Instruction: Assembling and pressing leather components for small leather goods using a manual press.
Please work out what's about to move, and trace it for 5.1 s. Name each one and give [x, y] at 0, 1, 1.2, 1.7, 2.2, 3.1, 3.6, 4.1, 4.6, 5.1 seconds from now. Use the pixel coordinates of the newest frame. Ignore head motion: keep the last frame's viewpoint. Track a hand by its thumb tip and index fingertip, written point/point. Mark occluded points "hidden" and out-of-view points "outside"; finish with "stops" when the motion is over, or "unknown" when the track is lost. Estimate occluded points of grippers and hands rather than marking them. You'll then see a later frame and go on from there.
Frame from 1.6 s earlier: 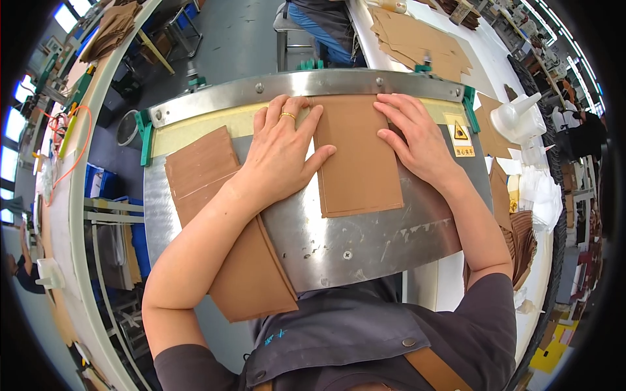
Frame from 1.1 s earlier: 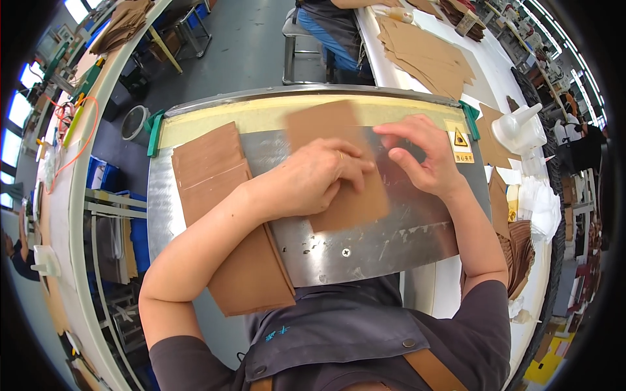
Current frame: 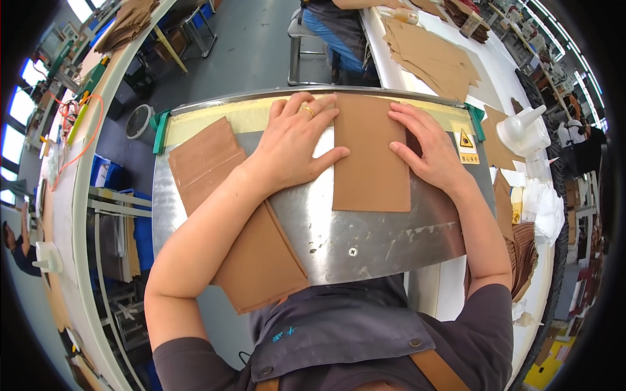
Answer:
brown leather piece: [371, 153] [377, 154] [374, 156] [362, 129] [363, 126] [357, 131] [431, 183] [423, 194] stops
brown leather piece: [252, 239] [252, 239] [252, 239] [252, 239] [252, 239] [252, 239] [235, 237] [233, 258] [199, 270] [349, 158]
left hand: [343, 154]/[333, 110] [342, 154]/[337, 108] [335, 155]/[337, 110] [344, 167]/[326, 125] [343, 159]/[311, 102] [332, 143]/[302, 104] [266, 185]/[236, 179] [256, 198]/[229, 203] [235, 71]/[223, 103] [326, 150]/[321, 121]
right hand: [395, 145]/[395, 115] [396, 135]/[396, 110] [393, 135]/[393, 112] [411, 132]/[411, 109] [400, 137]/[408, 105] [383, 167]/[377, 119] [439, 236]/[441, 191] [302, 271]/[270, 247] [315, 293]/[280, 260] [369, 145]/[361, 109]

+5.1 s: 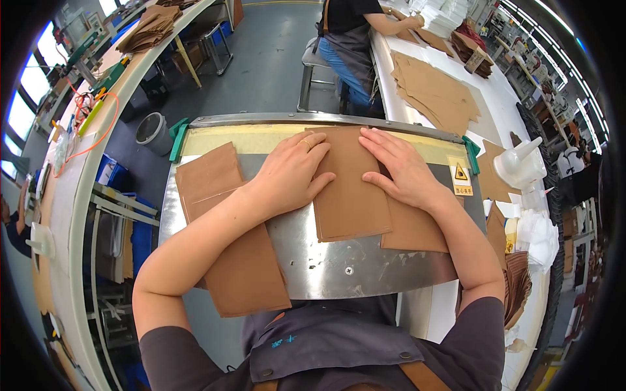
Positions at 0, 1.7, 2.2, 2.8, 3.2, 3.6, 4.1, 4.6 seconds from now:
brown leather piece: [350, 184] [334, 175] [352, 182] [351, 180] [350, 181] [349, 183] [347, 157] [348, 153]
left hand: [329, 176]/[326, 149] [340, 199]/[344, 188] [335, 179]/[326, 136] [333, 176]/[322, 131] [331, 175]/[320, 133] [317, 173]/[323, 141] [329, 194]/[310, 152] [332, 190]/[303, 137]
right hand: [369, 174]/[364, 140] [380, 186]/[365, 161] [380, 168]/[378, 143] [378, 168]/[378, 141] [378, 168]/[379, 141] [375, 169]/[379, 143] [400, 154]/[399, 130] [391, 162]/[394, 136]

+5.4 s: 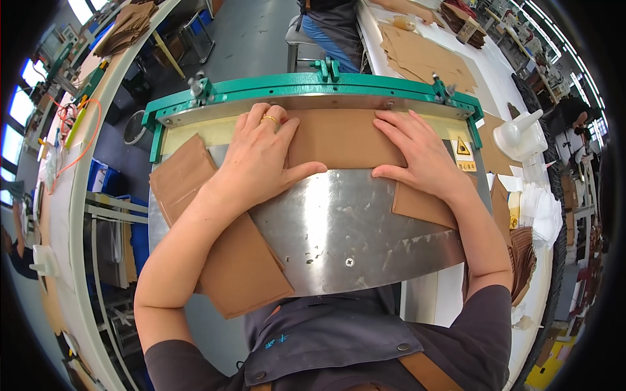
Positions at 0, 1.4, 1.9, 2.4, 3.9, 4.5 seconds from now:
brown leather piece: [342, 139] [428, 194] stops
brown leather piece: [233, 246] [217, 253] [224, 245] [217, 179] [341, 164] [338, 164]
left hand: [317, 168]/[295, 115] [236, 204]/[217, 213] [240, 211]/[217, 223] [224, 102]/[218, 94] [317, 156]/[308, 116] [316, 156]/[308, 117]
right hand: [377, 171]/[378, 119] [379, 230]/[368, 206] [286, 277]/[265, 258] [275, 277]/[257, 254] [363, 144]/[366, 115] [365, 139]/[369, 112]

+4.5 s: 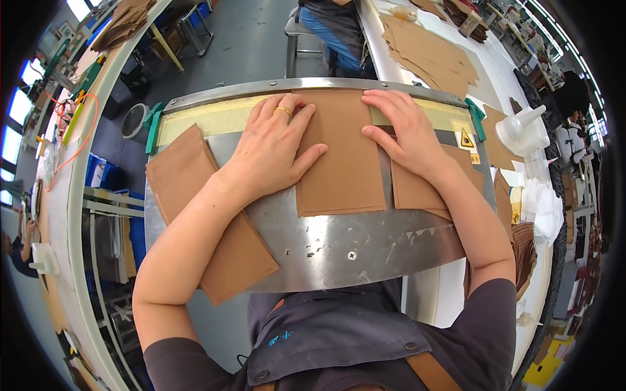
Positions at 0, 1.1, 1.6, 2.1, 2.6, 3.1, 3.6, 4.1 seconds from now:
brown leather piece: [339, 154] [323, 176] [341, 151] [346, 152] [344, 157] [340, 126] [335, 124] [328, 124]
left hand: [316, 146]/[307, 106] [339, 174]/[340, 168] [313, 141]/[306, 101] [310, 142]/[303, 104] [294, 147]/[302, 124] [321, 162]/[288, 106] [321, 164]/[279, 100] [315, 160]/[275, 102]
right hand: [367, 129]/[371, 100] [358, 164]/[346, 130] [368, 142]/[369, 107] [365, 144]/[367, 107] [372, 130]/[374, 102] [373, 137]/[377, 103] [371, 137]/[381, 96] [363, 156]/[370, 108]

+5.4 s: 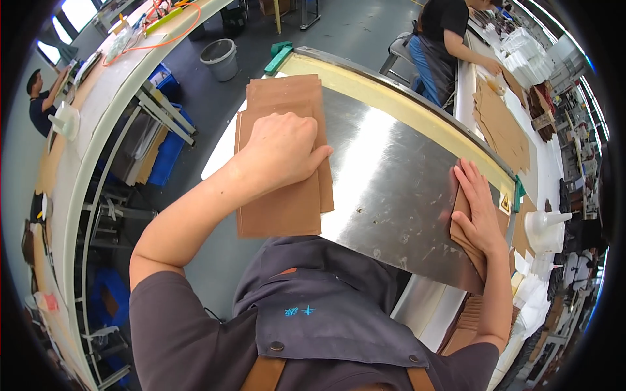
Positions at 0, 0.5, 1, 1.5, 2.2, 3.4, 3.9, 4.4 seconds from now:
brown leather piece: [279, 176] [274, 174] [329, 119] [411, 160] [411, 160] [411, 159] [405, 159] [406, 156]
left hand: [322, 151]/[294, 150] [310, 134]/[291, 143] [290, 42]/[279, 64] [395, 139]/[404, 115] [395, 137]/[404, 111] [398, 138]/[404, 109] [396, 145]/[404, 126] [403, 143]/[404, 125]
right hand: [445, 214]/[456, 167] [315, 203]/[307, 157] [359, 110]/[363, 84] [428, 160]/[436, 130] [440, 153]/[455, 133] [430, 161]/[443, 135] [430, 166]/[440, 138] [426, 174]/[429, 143]

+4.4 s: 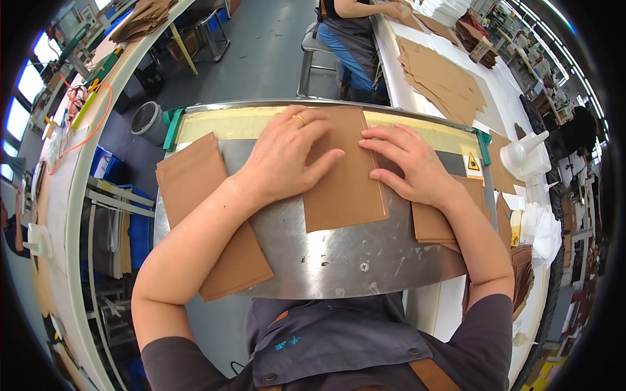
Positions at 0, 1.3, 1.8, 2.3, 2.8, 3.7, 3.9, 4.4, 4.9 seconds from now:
brown leather piece: [342, 170] [349, 173] [356, 141] [352, 141] [347, 138] [436, 190] [435, 211] stops
brown leather piece: [215, 220] [215, 220] [215, 220] [215, 220] [215, 220] [218, 228] [206, 236] [123, 186] [342, 167]
left hand: [334, 159]/[328, 138] [313, 151]/[314, 120] [326, 184]/[306, 140] [327, 172]/[298, 111] [329, 164]/[300, 111] [238, 181]/[208, 193] [235, 195]/[212, 202] [134, 74]/[141, 99] [334, 154]/[327, 117]
right hand: [374, 177]/[365, 143] [369, 168]/[377, 126] [398, 137]/[403, 118] [389, 147]/[397, 118] [375, 168]/[385, 127] [475, 197]/[472, 180] [418, 224]/[411, 199] [267, 276]/[232, 240] [369, 160]/[368, 140]

